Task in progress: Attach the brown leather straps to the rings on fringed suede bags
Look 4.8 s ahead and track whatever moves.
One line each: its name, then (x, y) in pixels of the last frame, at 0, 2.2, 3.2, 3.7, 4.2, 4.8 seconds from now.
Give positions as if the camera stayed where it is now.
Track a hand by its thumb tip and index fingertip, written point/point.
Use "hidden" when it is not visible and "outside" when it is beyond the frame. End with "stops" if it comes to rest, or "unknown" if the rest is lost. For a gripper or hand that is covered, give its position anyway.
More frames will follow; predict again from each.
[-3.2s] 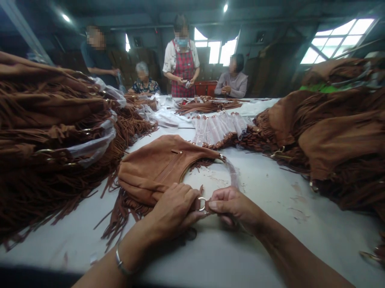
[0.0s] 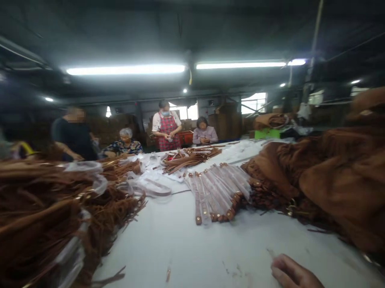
brown leather strap in plastic sleeve: hidden hidden (196, 199) (243, 269) hidden hidden

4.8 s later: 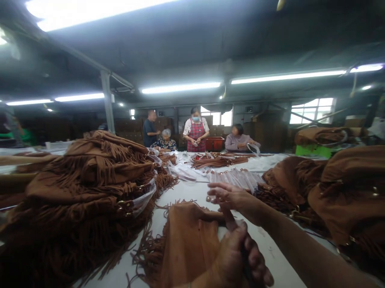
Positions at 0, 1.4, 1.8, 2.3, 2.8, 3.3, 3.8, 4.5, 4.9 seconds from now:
brown fringed suede bag: (188, 244) (205, 269) (196, 255) (198, 255) (198, 248) (192, 236) (193, 232) stops
brown leather strap in plastic sleeve: (239, 240) (307, 225) (300, 264) (302, 259) (301, 257) (292, 253) (290, 251) (288, 253) (299, 256)
left hand: (241, 221)/(244, 246) (224, 214)/(217, 214) (233, 219)/(225, 218) (228, 228)/(225, 218) (239, 226)/(232, 219) (240, 232)/(234, 224) (240, 233)/(234, 224) (243, 238)/(237, 228) (242, 233)/(237, 226)
right hand: (216, 193)/(212, 191) (248, 208)/(254, 210) (241, 224)/(244, 232) (252, 216)/(249, 225) (250, 216)/(249, 229) (247, 218)/(248, 226) (244, 217)/(244, 228) (244, 219)/(244, 230) (248, 219)/(248, 228)

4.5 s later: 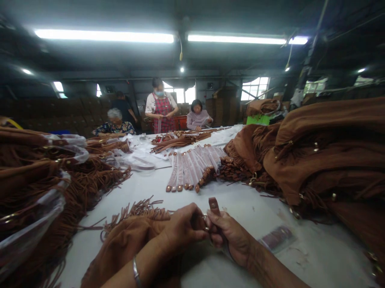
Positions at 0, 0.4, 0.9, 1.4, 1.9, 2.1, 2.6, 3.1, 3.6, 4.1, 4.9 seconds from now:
brown fringed suede bag: (132, 254) (132, 261) (133, 264) (133, 267) (133, 264) (134, 262) (133, 265) (133, 268) (134, 270) (131, 272) (132, 273)
brown leather strap in plastic sleeve: (260, 245) (271, 245) (273, 254) (277, 258) (282, 261) (282, 260) (278, 261) (274, 259) (280, 256) (279, 256) (267, 254)
left hand: (207, 235)/(200, 222) (206, 230)/(200, 221) (205, 230)/(199, 221) (206, 230)/(201, 221) (207, 226)/(198, 221) (210, 231)/(200, 222) (211, 231)/(208, 218) (212, 235)/(206, 229) (214, 241)/(208, 233) (215, 244)/(212, 231) (215, 249)/(212, 237)
right hand: (207, 212)/(209, 225) (212, 211)/(212, 221) (208, 214)/(208, 224) (208, 214)/(209, 222) (209, 217)/(208, 222) (209, 217)/(211, 222) (215, 210)/(216, 219) (222, 235)/(220, 235) (215, 213)/(220, 226) (212, 217)/(217, 234) (215, 229)/(226, 246)

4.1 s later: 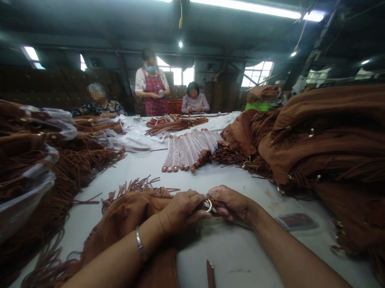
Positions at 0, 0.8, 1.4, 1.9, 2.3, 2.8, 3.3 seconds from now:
brown fringed suede bag: (131, 237) (132, 238) (131, 236) (136, 227) (131, 209) (139, 247) outside
brown leather strap in plastic sleeve: (268, 224) (259, 222) (266, 218) (262, 222) (235, 202) (259, 234) (256, 232)
left hand: (209, 215)/(207, 204) (210, 218)/(208, 209) (203, 214)/(201, 199) (202, 206)/(200, 203) (194, 195)/(189, 195) (191, 193)/(186, 193) (202, 207)/(206, 186)
right hand: (208, 192)/(212, 207) (211, 202)/(220, 216) (205, 204)/(212, 216) (208, 205)/(208, 209) (264, 208)/(256, 204) (241, 229)/(244, 226) (219, 196)/(215, 198)

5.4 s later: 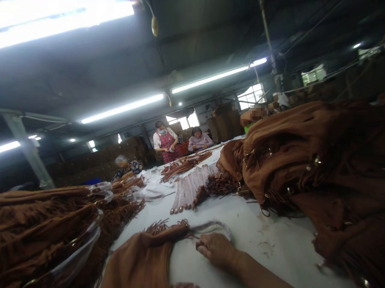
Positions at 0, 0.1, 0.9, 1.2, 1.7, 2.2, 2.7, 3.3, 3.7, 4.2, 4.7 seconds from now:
brown fringed suede bag: (140, 264) (133, 282) (145, 271) (145, 266) (144, 239) (154, 247) (148, 267) (141, 271) (140, 271) (138, 267) (141, 262)
brown leather strap in plastic sleeve: (221, 226) (218, 231) (194, 225) (192, 224) (194, 216) (217, 228) (212, 227) (200, 228) (204, 228) (205, 228) (197, 230)
left hand: (183, 276)/(186, 241) (185, 274)/(186, 249) (182, 240)/(184, 239) (180, 238)/(181, 238) (193, 242)/(192, 242) (200, 248)/(201, 250) (192, 243)/(189, 252) (196, 255)/(189, 256) (194, 256)/(189, 256) (193, 255)/(190, 260) (198, 272)/(192, 268)
right hand: (198, 245)/(198, 247) (198, 243)/(199, 247) (193, 224)/(196, 234) (191, 224)/(192, 233) (191, 229)/(195, 235) (195, 239)/(197, 244) (200, 240)/(205, 250) (200, 257)/(208, 265) (201, 256)/(208, 262) (199, 247)/(206, 254) (196, 255)/(208, 264)

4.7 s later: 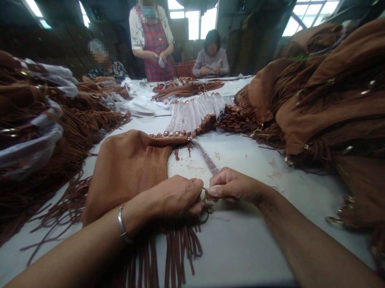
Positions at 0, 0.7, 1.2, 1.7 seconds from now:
left hand: (203, 202)/(194, 195) (202, 198)/(194, 193) (202, 206)/(199, 195) (199, 191)/(192, 186)
right hand: (209, 191)/(217, 199) (203, 185)/(211, 192) (209, 191)/(213, 198) (206, 178)/(212, 186)

